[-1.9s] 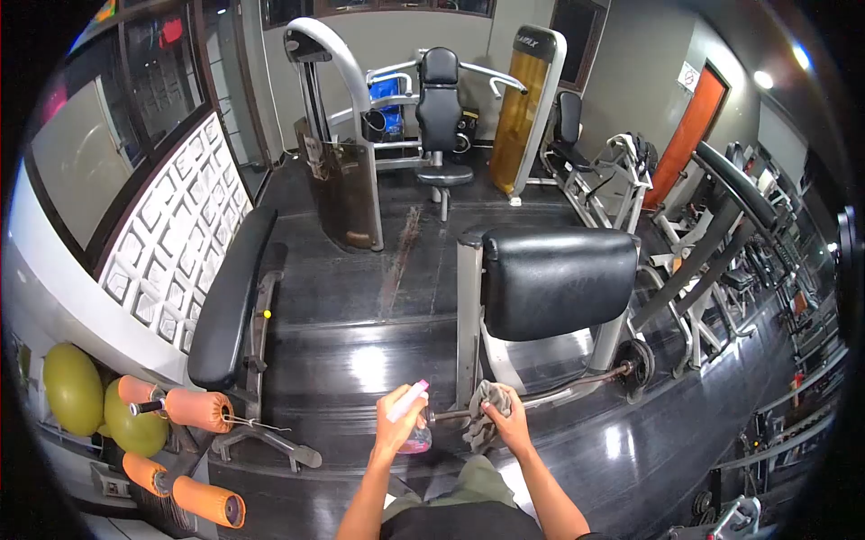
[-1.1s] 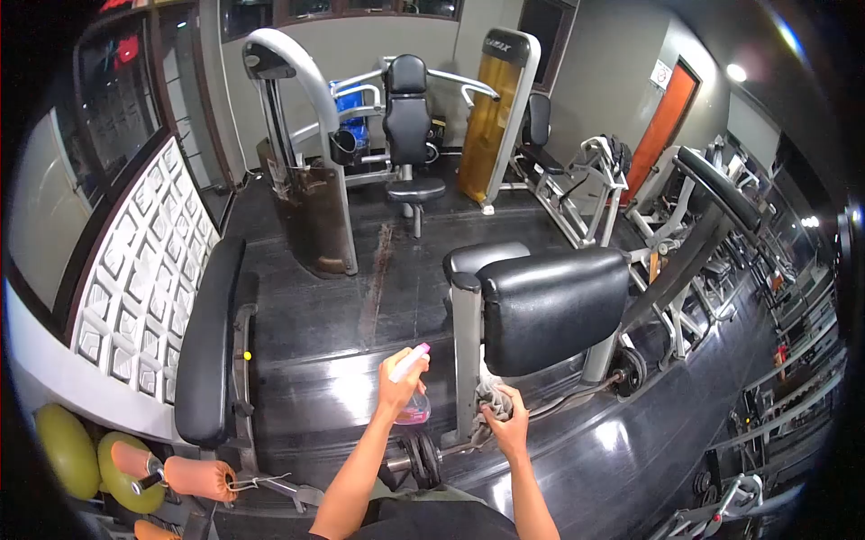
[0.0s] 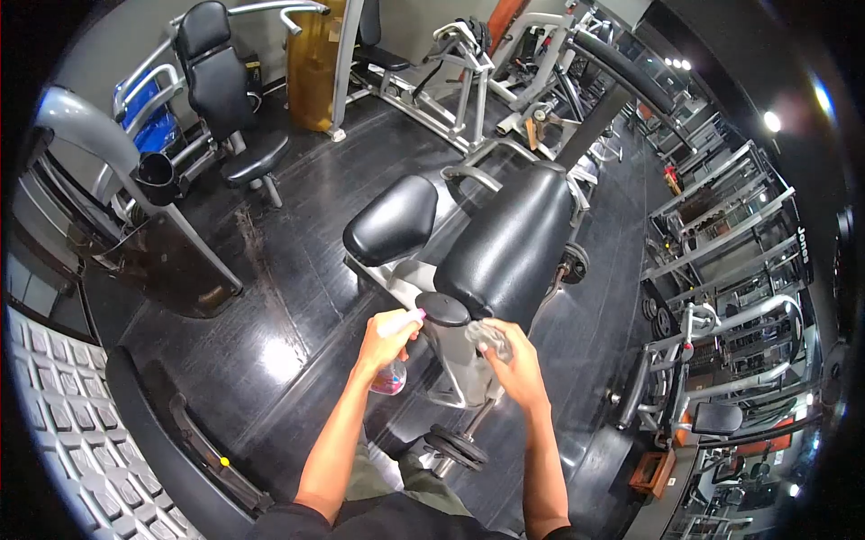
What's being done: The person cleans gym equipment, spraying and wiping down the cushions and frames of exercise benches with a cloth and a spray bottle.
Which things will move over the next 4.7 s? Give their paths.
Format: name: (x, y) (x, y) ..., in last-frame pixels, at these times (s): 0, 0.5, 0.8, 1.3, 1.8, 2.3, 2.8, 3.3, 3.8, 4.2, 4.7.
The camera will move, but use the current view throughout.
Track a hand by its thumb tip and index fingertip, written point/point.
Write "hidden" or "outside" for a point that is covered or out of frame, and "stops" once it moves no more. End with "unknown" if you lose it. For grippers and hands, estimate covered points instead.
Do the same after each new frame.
clear spray bottle with pink nozzle: (392, 355) (370, 361) (369, 364) (379, 368) (401, 375) (374, 398) (377, 400) (370, 406) (360, 410) (363, 410) (373, 410)
gray cleaning cloth: (488, 339) (423, 296) (451, 304) (457, 332) (506, 358) (435, 353) (448, 361) (460, 339) (453, 340) (448, 340) (451, 369)
left hand: (418, 321)/(418, 329) (388, 330)/(390, 337) (387, 335)/(390, 340) (400, 343)/(400, 350) (422, 350)/(423, 355) (394, 378)/(390, 383) (395, 382)/(395, 384) (384, 387)/(385, 391) (374, 391)/(375, 396) (379, 393)/(377, 399) (388, 393)/(385, 398)
right hand: (485, 349)/(489, 321) (427, 308)/(418, 289) (455, 316)/(446, 296) (462, 339)/(449, 321) (497, 355)/(510, 345) (431, 360)/(430, 349) (443, 366)/(442, 351) (443, 358)/(436, 349) (409, 333)/(412, 328) (435, 364)/(433, 356) (444, 373)/(449, 361)

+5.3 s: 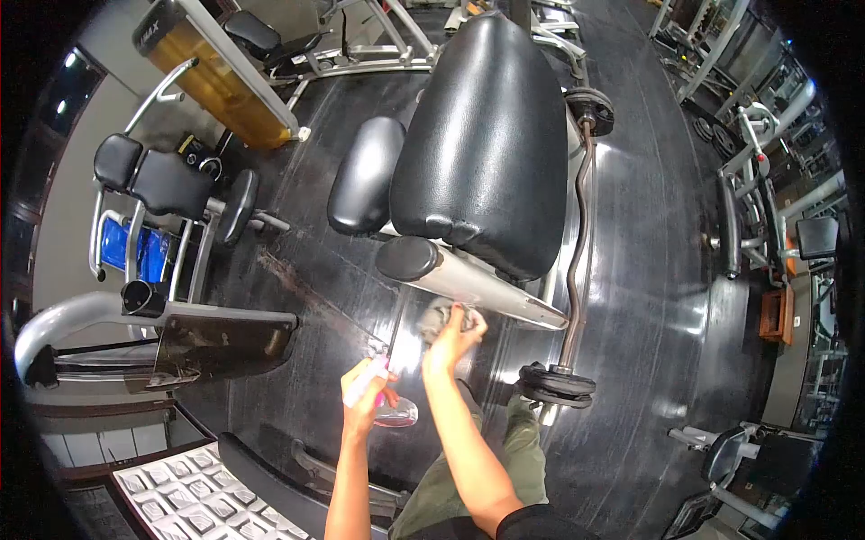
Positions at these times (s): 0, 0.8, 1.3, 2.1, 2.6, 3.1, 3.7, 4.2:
clear spray bottle with pink nozzle: (385, 397) (390, 390) (405, 383) (426, 386) (403, 390) (403, 390) (441, 385) (456, 364)
gray cleaning cloth: (443, 321) (483, 330) (505, 289) (480, 311) (445, 319) (402, 320) (507, 332) (506, 326)
left hand: (381, 374)/(388, 373) (394, 367)/(399, 366) (408, 364)/(419, 351) (432, 364)/(431, 369) (404, 373)/(408, 377) (406, 372)/(409, 378) (451, 370)/(449, 376) (461, 349)/(458, 355)
right hand: (459, 303)/(467, 309) (504, 306)/(513, 308) (503, 274)/(507, 270) (476, 307)/(485, 297) (476, 311)/(483, 313) (461, 305)/(448, 294) (526, 316)/(533, 316) (516, 322)/(530, 320)

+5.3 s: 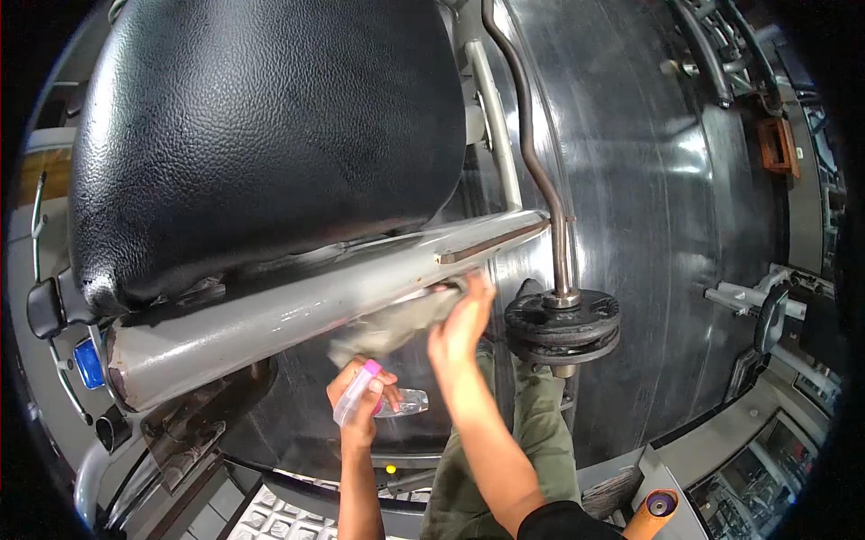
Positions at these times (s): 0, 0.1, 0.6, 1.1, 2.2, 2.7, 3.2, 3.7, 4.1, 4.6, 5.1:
clear spray bottle with pink nozzle: (384, 397) (385, 398) (413, 383) (424, 385) (445, 349) (469, 343) (435, 381) (356, 504) outside outside outside
gray cleaning cloth: (396, 325) (455, 304) (484, 290) (457, 285) (493, 278) (493, 276) (425, 325) (367, 404) (274, 469) (170, 484) hidden
left hand: (376, 381)/(384, 380) (382, 383)/(389, 382) (424, 363)/(424, 368) (437, 368)/(432, 374) (461, 330)/(453, 337) (485, 321)/(476, 331) (445, 358)/(444, 366) (339, 492)/(354, 485) outside (209, 539)/(220, 539) outside
right hand: (471, 272)/(475, 266) (510, 258)/(515, 252) (516, 248)/(522, 243) (491, 264)/(502, 251) (522, 248)/(528, 244) (524, 246)/(527, 242) (458, 285)/(456, 279) (366, 406)/(354, 368) (260, 465)/(242, 441) (152, 480)/(135, 449) unknown

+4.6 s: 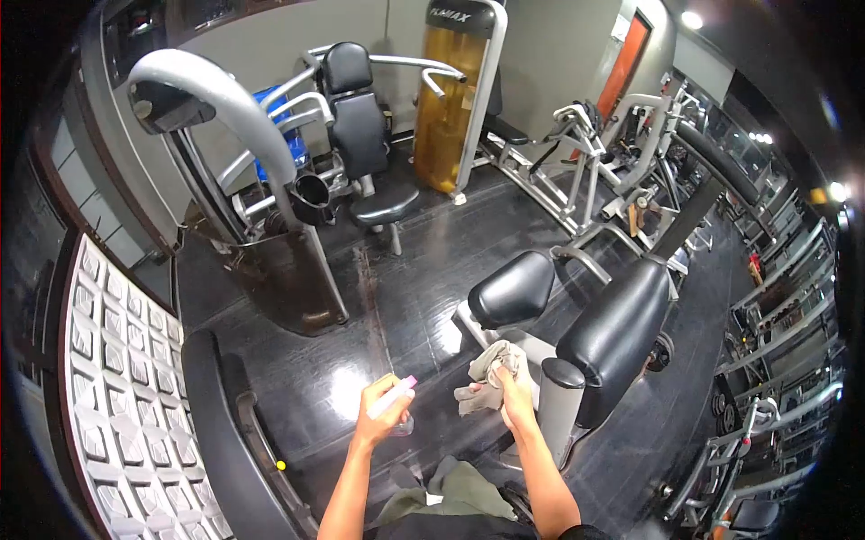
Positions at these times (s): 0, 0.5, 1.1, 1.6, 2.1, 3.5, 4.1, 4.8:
clear spray bottle with pink nozzle: (397, 408) (492, 394) (630, 487) (669, 505) (678, 449) (641, 377) (635, 388) (635, 390)
gray cleaning cloth: (489, 375) (581, 393) (672, 508) (684, 516) (714, 459) (656, 357) (632, 355) (639, 350)
left hand: (412, 391)/(407, 398) (515, 380)/(509, 386) (650, 474)/(644, 475) (684, 488)/(682, 489) (689, 429)/(686, 428) (640, 361)/(638, 364) (636, 377)/(634, 379) (637, 379)/(635, 382)
right hand: (495, 365)/(500, 350) (593, 379)/(602, 364) (680, 501)/(685, 493) (691, 508)/(695, 499) (715, 455)/(718, 447) (659, 361)/(657, 350) (634, 346)/(631, 342) (644, 347)/(637, 342)

